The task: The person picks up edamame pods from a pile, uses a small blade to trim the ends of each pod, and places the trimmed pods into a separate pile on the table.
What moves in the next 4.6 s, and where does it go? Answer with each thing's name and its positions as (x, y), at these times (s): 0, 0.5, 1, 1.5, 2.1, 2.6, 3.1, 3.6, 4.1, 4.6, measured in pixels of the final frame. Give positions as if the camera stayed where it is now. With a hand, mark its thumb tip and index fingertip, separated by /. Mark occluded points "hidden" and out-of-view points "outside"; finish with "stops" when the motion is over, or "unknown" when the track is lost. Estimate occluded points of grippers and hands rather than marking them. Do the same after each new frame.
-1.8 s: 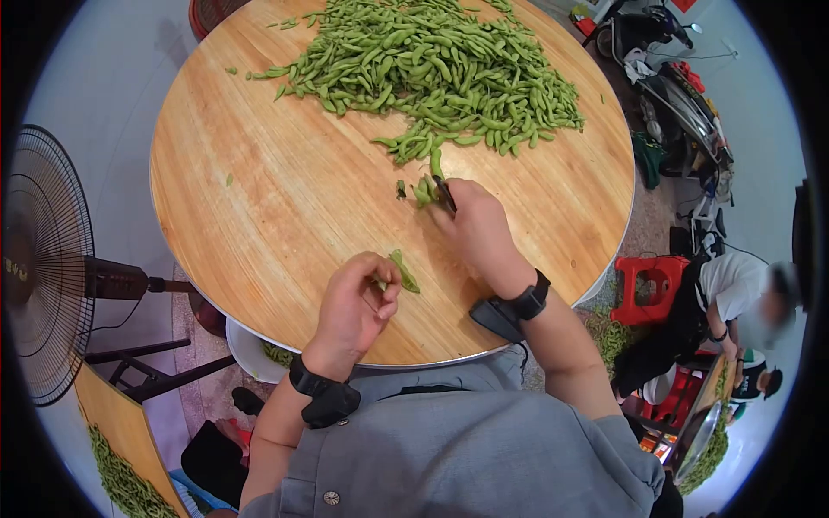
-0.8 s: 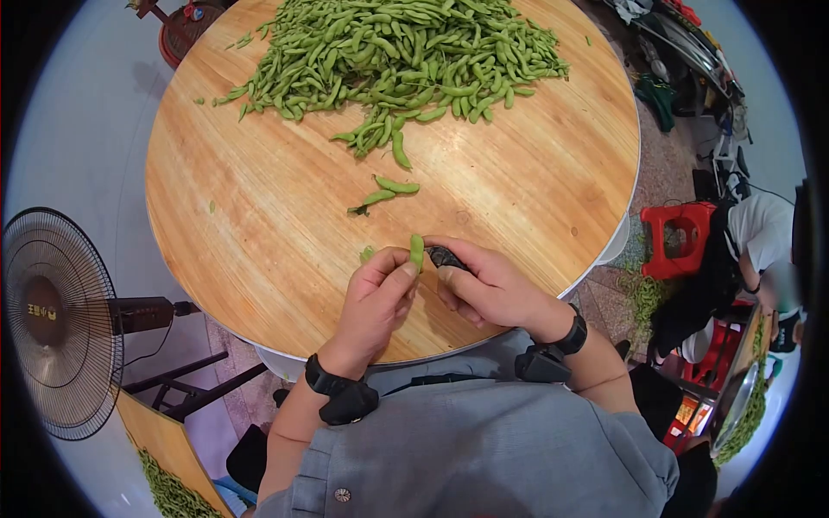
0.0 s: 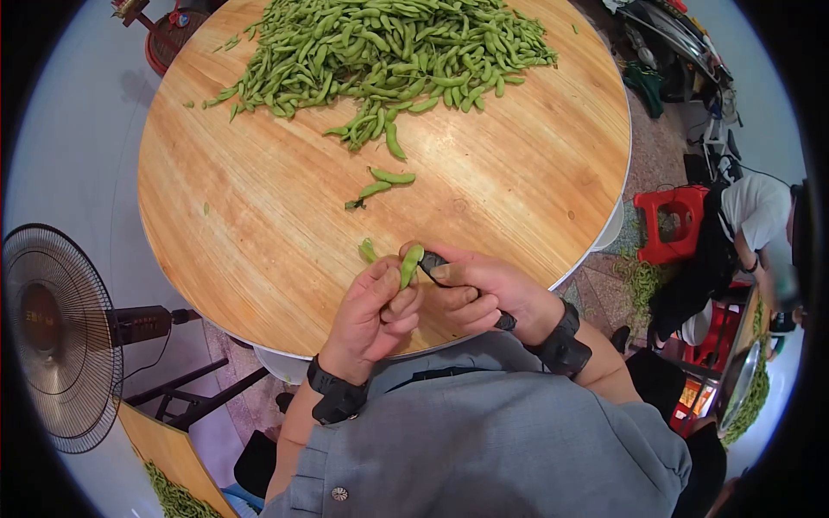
black utility knife: (443, 272) (445, 255) (437, 257) (443, 251) (436, 236) (424, 254) (419, 243) (425, 248) stops
green edamame pod: (409, 265) (419, 276) (416, 271) (417, 280) (397, 263) (403, 300) (405, 286) (400, 282) (403, 281) (413, 282)
left hand: (393, 268)/(404, 272) (403, 280)/(422, 295) (403, 273)/(419, 292) (400, 270)/(417, 289) (382, 253)/(410, 271) (379, 259)/(412, 297) (394, 270)/(417, 291) (378, 264)/(393, 277) (383, 258)/(399, 277) (389, 268)/(400, 274)
right hand: (445, 277)/(406, 251) (428, 269)/(427, 276) (425, 278)/(420, 272) (429, 270)/(427, 244) (406, 255)/(425, 240) (406, 275)/(409, 278) (401, 258)/(404, 269) (412, 269)/(412, 269) (403, 268)/(409, 278) (413, 265)/(413, 270)

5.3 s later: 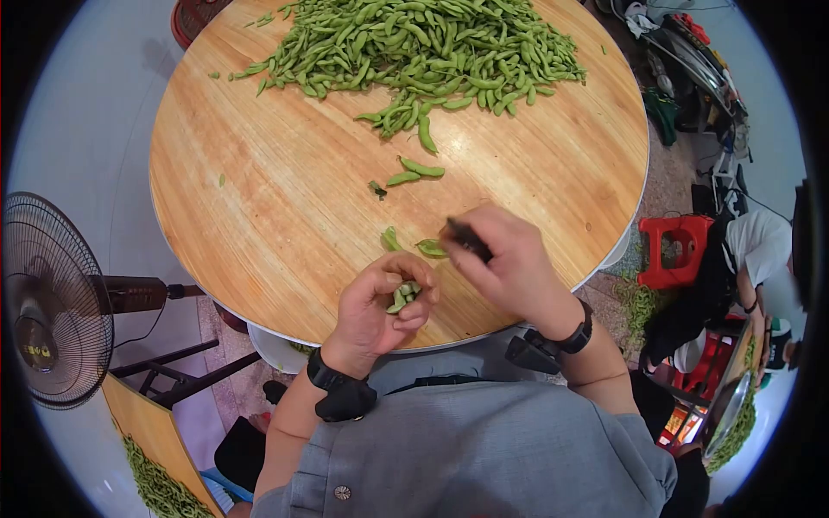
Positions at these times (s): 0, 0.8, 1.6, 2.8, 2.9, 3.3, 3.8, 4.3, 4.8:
black utility knife: (469, 240) (441, 286) (444, 166) (473, 252) (469, 254) (462, 276) (470, 253) (459, 256) (465, 258)
green edamame pod: (422, 168) (422, 168) (421, 164) (439, 240) (436, 244) (433, 268) (428, 265) (435, 270) (433, 282)
handful of shelled edamame beans: (403, 297) (410, 306) (391, 311) hidden hidden hidden hidden hidden (416, 316)
left hand: (396, 266)/(421, 283) (422, 276)/(414, 308) (414, 271)/(428, 293) (438, 258)/(448, 269) (438, 263)/(444, 270) (425, 281)/(431, 301) (409, 270)/(431, 297) (431, 277)/(441, 307) (413, 263)/(438, 311)
right hand: (455, 242)/(463, 222) (454, 296)/(440, 272) (439, 171)/(442, 160) (474, 269)/(447, 235) (471, 274)/(441, 238) (464, 284)/(428, 260) (454, 266)/(439, 265) (439, 267)/(445, 279) (453, 267)/(457, 280)

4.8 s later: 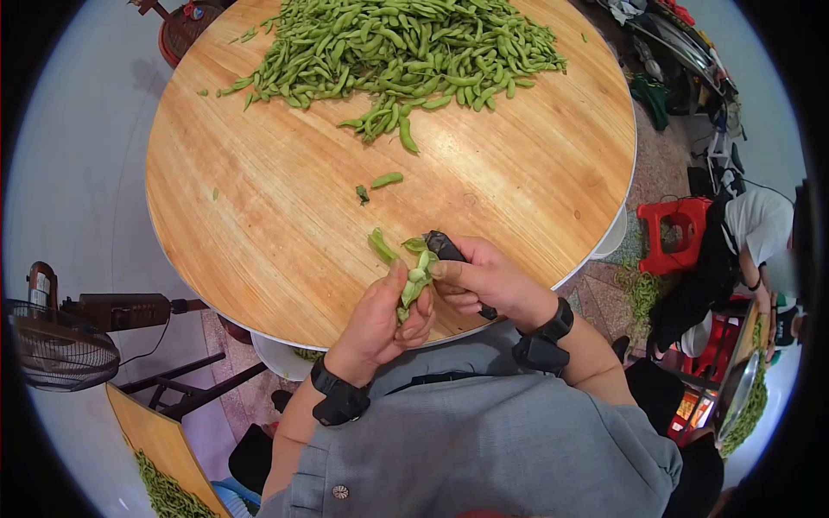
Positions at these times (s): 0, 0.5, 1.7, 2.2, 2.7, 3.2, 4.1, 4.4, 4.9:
black utility knife: (447, 253) (435, 262) (411, 277) (433, 237) (446, 223) (395, 189) (435, 261) stops
green edamame pod: (417, 278) (416, 295) (380, 261) (390, 255) (408, 260) hidden hidden hidden hidden
short green edamame pod: (387, 180) (387, 180) (387, 180) (387, 180) (387, 180) (387, 180) (403, 252) (405, 255) (402, 262)
handful of shelled edamame beans: (402, 312) hidden hidden hidden hidden (335, 296) hidden hidden hidden
left hand: (396, 260)/(422, 306) (419, 274)/(421, 280) (367, 240)/(391, 248) (360, 237)/(386, 243) (389, 259)/(403, 283) (323, 253)/(339, 272) (390, 255)/(403, 268) (400, 266)/(404, 273) (384, 258)/(398, 277)
right hand: (435, 262)/(440, 274) (422, 276)/(430, 288) (400, 279)/(400, 265) (415, 232)/(413, 241) (426, 236)/(431, 234) (379, 201)/(388, 194) (430, 269)/(408, 240) (429, 273)/(406, 245) (435, 271)/(400, 252)

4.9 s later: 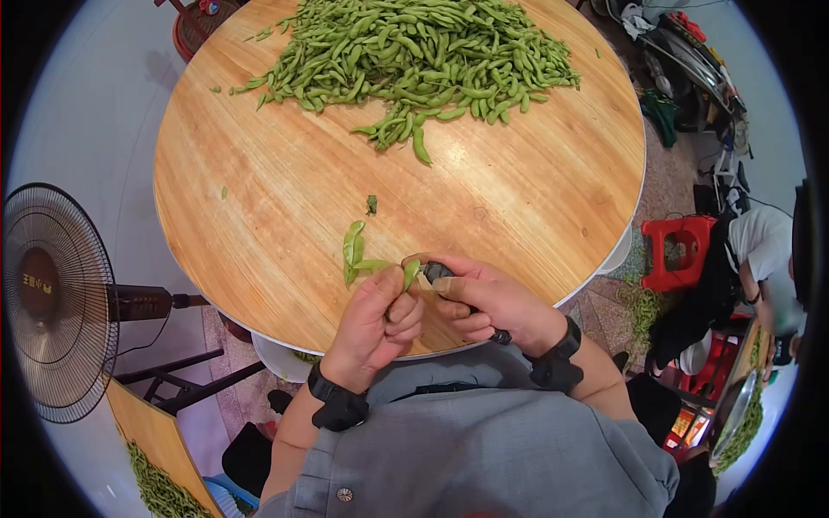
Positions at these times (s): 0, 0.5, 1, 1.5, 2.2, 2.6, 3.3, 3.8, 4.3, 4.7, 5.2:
black utility knife: (443, 277) (456, 258) (460, 265) (459, 257) (449, 253) (437, 163) (454, 259) (451, 272) (453, 280) (465, 259) (458, 269)
short green edamame pod: (411, 273) (429, 273) (432, 284) (437, 290) (428, 294) (425, 262) (425, 262) hidden hidden hidden hidden
long green edamame pod: (420, 146) (420, 146) (420, 146) (420, 146) (420, 146) (420, 145) (398, 250) (416, 264) (420, 273) (426, 281) (425, 299)
handful of shelled edamame beans: hidden hidden (410, 300) hidden hidden (374, 304) hidden hidden hidden hidden (418, 328)
left hand: (395, 269)/(407, 289) (408, 270)/(426, 294) (442, 292)/(436, 295) (424, 274)/(436, 301) (422, 271)/(430, 286) (364, 262)/(381, 266) (398, 260)/(416, 270) (415, 275)/(420, 290) (422, 287)/(419, 296) (411, 276)/(432, 303) (411, 279)/(433, 318)
right hand: (444, 285)/(410, 264) (436, 272)/(437, 278) (443, 284)/(446, 289) (438, 274)/(442, 279) (430, 269)/(436, 279) (418, 180)/(432, 174) (445, 268)/(432, 238) (450, 282)/(423, 256) (452, 287)/(420, 269) (448, 263)/(443, 274) (441, 281)/(447, 288)

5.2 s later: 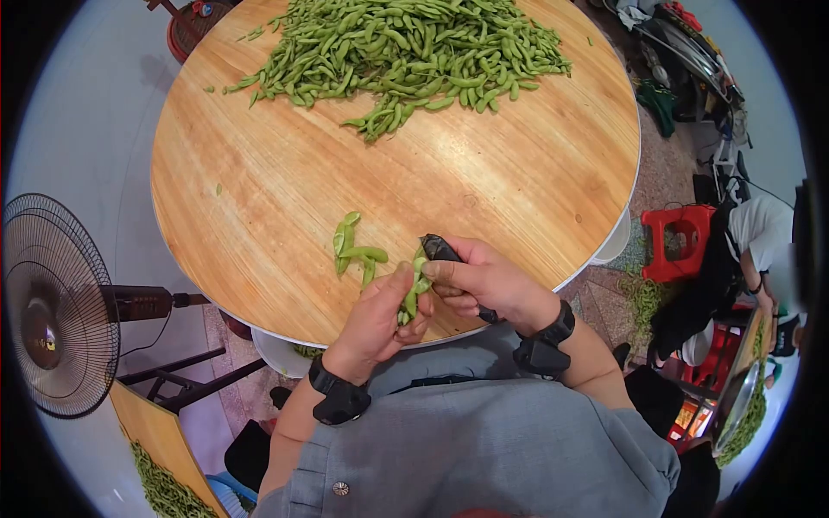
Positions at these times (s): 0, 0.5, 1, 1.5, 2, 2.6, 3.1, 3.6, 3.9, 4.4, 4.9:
black utility knife: (444, 255) (434, 256) (433, 244) (437, 244) (410, 267) (445, 233) (445, 240) (443, 249) (443, 267) (435, 256) (441, 229)
long green edamame pod: (414, 287) (419, 296) (389, 269) (402, 254) (399, 255) (414, 248) (423, 256) (415, 263) (411, 261) (416, 265) (410, 233)
handful of shelled edamame beans: (405, 315) (398, 302) (390, 289) (383, 277) hidden hidden hidden hidden hidden (400, 293) (379, 287)
left hand: (398, 266)/(421, 305) (417, 267)/(420, 288) (355, 234)/(377, 258) (370, 237)/(397, 253) (376, 231)/(396, 243) (376, 235)/(392, 243) (397, 246)/(403, 261) (386, 245)/(400, 270) (399, 249)/(409, 274) (388, 249)/(412, 267) (378, 244)/(390, 260)
right hand: (427, 267)/(434, 275) (423, 268)/(428, 272) (406, 254)/(417, 235) (411, 263)/(417, 252) (396, 276)/(395, 256) (423, 248)/(421, 240) (422, 256)/(422, 257) (415, 263)/(417, 262) (424, 269)/(429, 261) (407, 276)/(415, 272) (425, 227)/(422, 236)

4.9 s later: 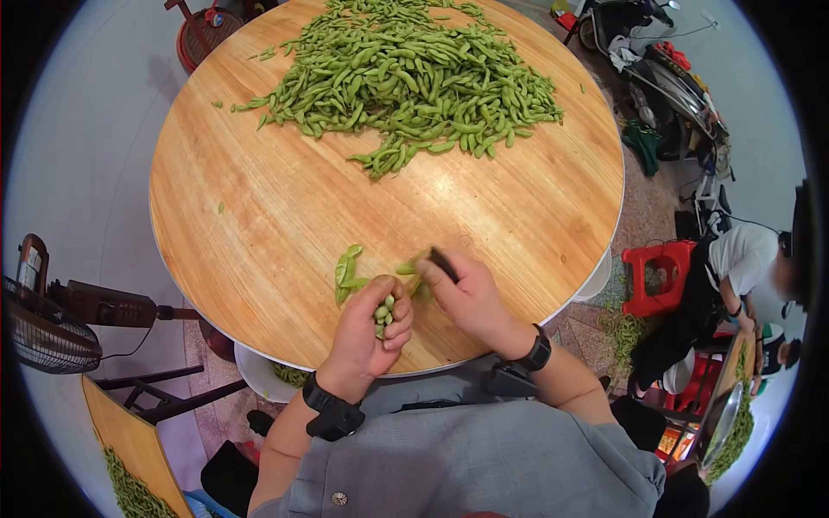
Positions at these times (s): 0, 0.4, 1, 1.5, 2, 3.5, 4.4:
black utility knife: (443, 265) (400, 163) (412, 177) (444, 270) (440, 303) (443, 288) (438, 292)
long green edamame pod: (411, 268) (392, 259) stops
green edamame pod: hidden hidden hidden (401, 269) (379, 294) (411, 302) (416, 309)
handful of shelled edamame beans: (383, 316) (334, 401) hidden hidden hidden hidden hidden
small bunch of edamame pods: (383, 161) (377, 164) (391, 184) stops
left hand: (384, 276)/(395, 292) (339, 375)/(351, 384) (338, 326)/(355, 315) (356, 377)/(366, 384) (376, 295)/(393, 284) (404, 304)/(417, 321) (422, 324)/(410, 330)
right hand: (428, 263)/(425, 271) (388, 176)/(401, 172) (405, 194)/(420, 184) (414, 286)/(422, 277) (422, 316)/(421, 295) (428, 299)/(413, 295) (429, 310)/(431, 313)

